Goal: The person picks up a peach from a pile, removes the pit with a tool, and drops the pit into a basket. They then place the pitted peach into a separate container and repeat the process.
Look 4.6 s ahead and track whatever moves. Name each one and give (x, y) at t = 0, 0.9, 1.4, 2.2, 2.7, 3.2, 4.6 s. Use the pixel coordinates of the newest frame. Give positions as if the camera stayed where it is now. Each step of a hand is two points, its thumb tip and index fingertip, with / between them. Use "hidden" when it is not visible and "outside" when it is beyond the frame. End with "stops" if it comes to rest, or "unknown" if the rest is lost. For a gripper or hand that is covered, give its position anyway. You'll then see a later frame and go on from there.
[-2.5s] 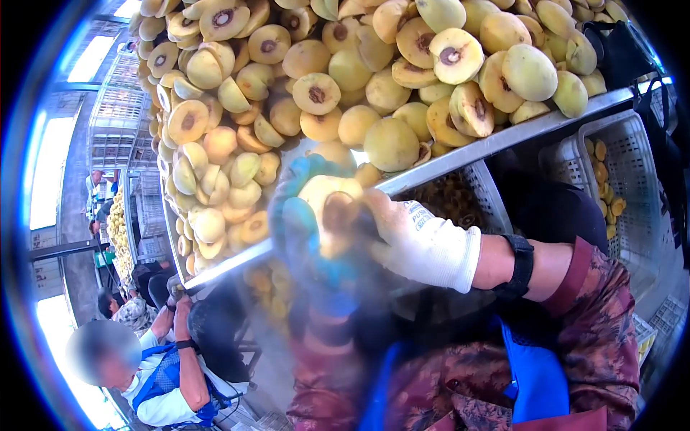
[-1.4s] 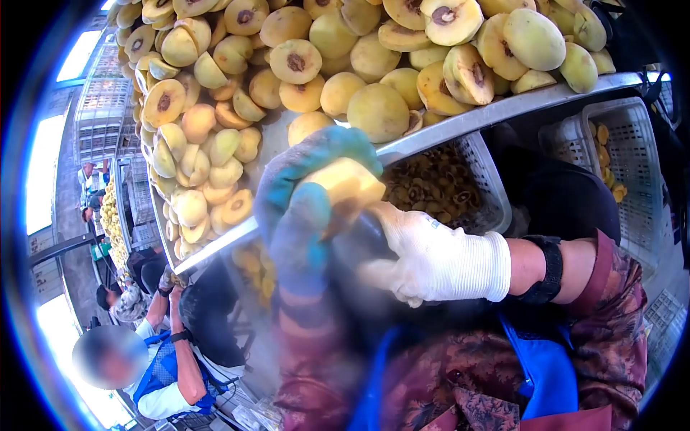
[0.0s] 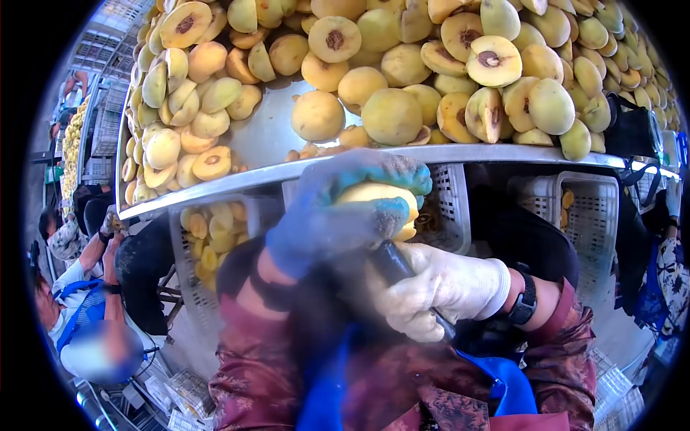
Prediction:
black-handled pitting tool: (397, 267) hidden hidden (384, 213) (364, 176) (359, 193) hidden
yellow peach half: (377, 209) (297, 193) (232, 259) hidden hidden hidden hidden
yellow peach half: (318, 115) (318, 115) (318, 115) (300, 117) (327, 146) (336, 160) hidden
left hand: (395, 221)/(404, 176) (245, 147)/(288, 124) (212, 238)/(206, 197) (302, 82)/(298, 77) (291, 109)/(328, 88) (337, 143)/(336, 111) (420, 132)/(395, 72)
right hand: (379, 305)/(397, 303) (412, 236)/(405, 230) (397, 238)/(389, 231) (395, 231)/(401, 208) (363, 202)/(370, 158) (357, 216)/(371, 190) (421, 242)/(417, 236)

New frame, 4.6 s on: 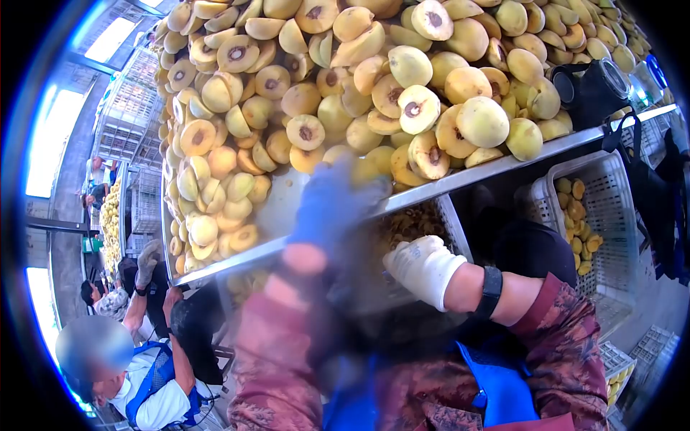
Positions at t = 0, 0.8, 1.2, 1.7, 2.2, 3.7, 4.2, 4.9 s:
black-handled pitting tool: hidden (339, 240) (339, 240) (339, 240) (338, 240) (341, 286) (332, 290) (334, 258)
large greenish-yellow peach half: (361, 175) (299, 220) (316, 229) (329, 236) (314, 216) (323, 250) (324, 246) hidden
left hand: (374, 190)/(346, 149) (254, 205)/(304, 188) (279, 210)/(317, 201) (305, 218)/(315, 201) (288, 218)/(298, 182) (323, 250)/(332, 232) (291, 240)/(318, 211) (250, 219)/(235, 203)
right hand: (406, 273)/(403, 269) (345, 257)/(342, 227) (351, 236)/(352, 231) (363, 239)/(359, 234) (335, 261)/(345, 234) (332, 313)/(337, 305) (327, 322)/(335, 318) (398, 273)/(390, 267)

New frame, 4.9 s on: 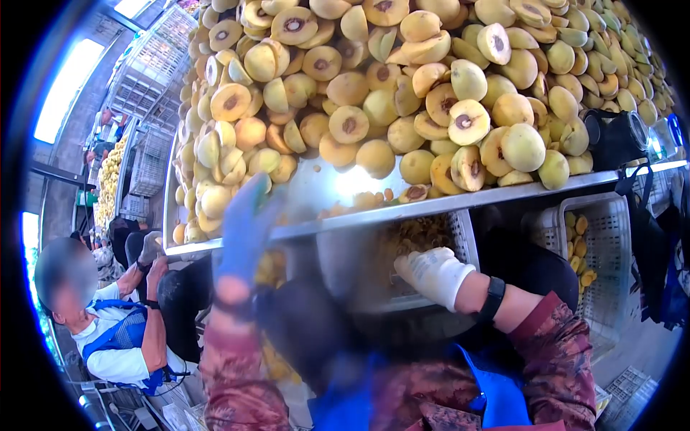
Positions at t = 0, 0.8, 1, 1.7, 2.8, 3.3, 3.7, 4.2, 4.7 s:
black-handled pitting tool: (373, 251) (375, 222) (371, 229) (375, 242) hidden hidden (384, 226) (370, 231) (362, 235)
orange-yellow peach half: (339, 150) (335, 180) (344, 215) (368, 219) hidden hidden hidden hidden hidden
pale yellow peach half: (348, 124) (348, 124) (348, 124) (348, 124) (348, 124) (359, 145) (349, 177) (350, 213) (364, 210)
left hand: (278, 198)/(262, 177) (331, 193)/(330, 157) (315, 196)/(336, 190) (360, 206)/(364, 186) (246, 235)/(231, 213) (344, 158)/(352, 126) (341, 170)/(334, 139) (309, 186)/(338, 171) (342, 212)/(354, 187)
right hand: (416, 276)/(408, 269) (364, 242)/(375, 212) (366, 245)/(377, 220) (385, 247)/(384, 241) (418, 274)/(410, 268) (405, 277)/(402, 264) (374, 247)/(383, 220) (366, 249)/(376, 223) (363, 249)/(369, 236)

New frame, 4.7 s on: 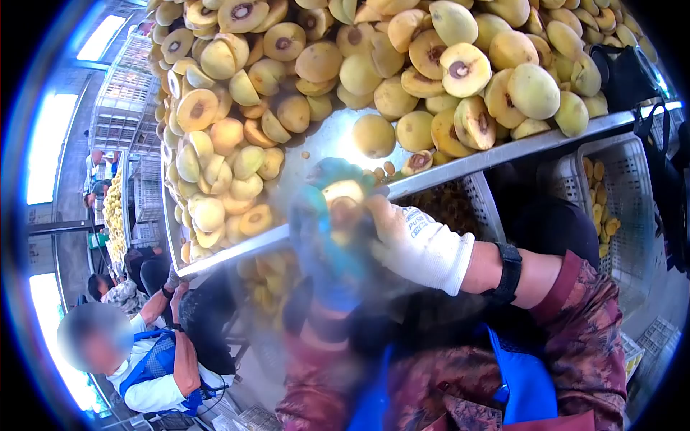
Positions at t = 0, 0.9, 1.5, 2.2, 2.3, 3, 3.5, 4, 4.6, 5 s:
black-handled pitting tool: (364, 223) (356, 228) (358, 233) (352, 228) (351, 225) (398, 139) (368, 213) (365, 225) (379, 246) (382, 254)
pale yellow peach half: (343, 207) (341, 208) (348, 213) (354, 216) (350, 212) (356, 178) (328, 208) (344, 211) (365, 220) (379, 221)
left hand: (328, 206)/(341, 170) (309, 206)/(314, 174) (290, 215)/(321, 170) (330, 215)/(326, 177) (315, 204)/(327, 175) (312, 179)/(329, 143) (288, 190)/(316, 161) (291, 195)/(326, 165) (335, 188)/(357, 179) (355, 198)/(367, 191)
right hand: (368, 239)/(373, 222) (357, 231)/(355, 220) (362, 248)/(362, 228) (357, 250)/(359, 226) (357, 247)/(360, 226) (363, 171)/(372, 156) (363, 233)/(368, 199) (367, 238)/(364, 210) (376, 273)/(378, 246) (376, 280)/(377, 260)

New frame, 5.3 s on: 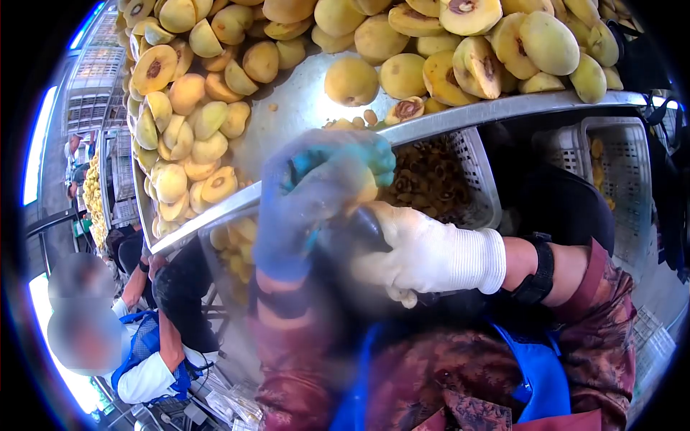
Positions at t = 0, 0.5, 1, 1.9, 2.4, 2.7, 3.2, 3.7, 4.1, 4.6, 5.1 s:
black-handled pitting tool: (364, 228) (380, 248) hidden hidden (351, 165) (349, 168) (352, 192) (357, 204) (363, 223) (371, 248) (353, 225)
pale yellow peach half: (361, 187) (353, 184) (200, 246) hidden hidden hidden hidden hidden hidden hidden hidden
yellow peach half: (351, 82) (351, 82) (351, 82) (310, 70) (306, 153) (310, 153) (325, 165) (349, 158) (348, 172) (349, 182) (342, 169)
left hand: (349, 169)/(355, 145) (283, 158)/(337, 120) (154, 247)/(176, 203) (315, 79)/(307, 46) (247, 124)/(294, 95) (268, 126)/(301, 98) (325, 146)/(317, 114) (318, 135)/(344, 106) (360, 172)/(361, 133) (317, 165)/(359, 133) (308, 141)/(332, 116)
right hand: (356, 271)/(359, 245) (359, 309)/(375, 297) (406, 228)/(396, 223) (392, 222)/(386, 205) (350, 192)/(353, 147) (351, 192)/(355, 150) (355, 215)/(359, 181) (356, 234)/(361, 195) (349, 262)/(347, 228) (352, 298)/(379, 296) (345, 253)/(352, 228)

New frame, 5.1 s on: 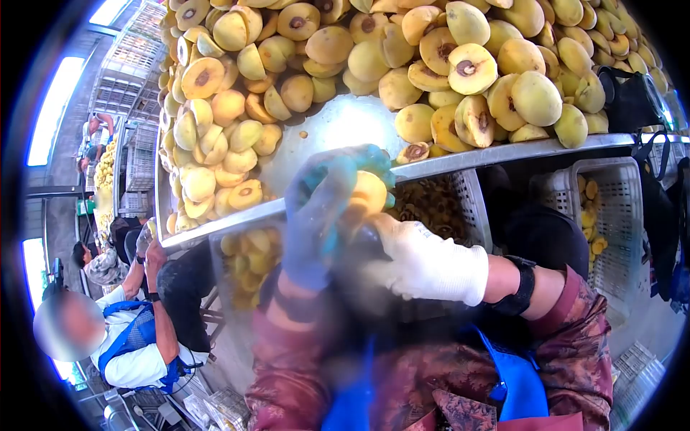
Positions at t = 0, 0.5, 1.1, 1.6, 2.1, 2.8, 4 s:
black-handled pitting tool: (367, 239) hidden hidden hidden (373, 193) (374, 190) (361, 210)
yellow peach half: (364, 195) (322, 217) hidden hidden hidden hidden hidden
orange-yellow peach half: (296, 93) (296, 93) (296, 92) (305, 134) (331, 184) (333, 177) (334, 191)
left hand: (346, 172)/(362, 155) (310, 197)/(309, 182) (297, 112)/(272, 72) (312, 151)/(303, 112) (273, 166)/(319, 138) (288, 151)/(325, 130) (315, 178)/(319, 151)
right hand: (359, 260)/(366, 241) (384, 232)/(381, 226) (416, 240)/(411, 235) (393, 247)/(392, 230) (366, 211)/(372, 177) (365, 210)/(365, 170) (359, 231)/(365, 198)

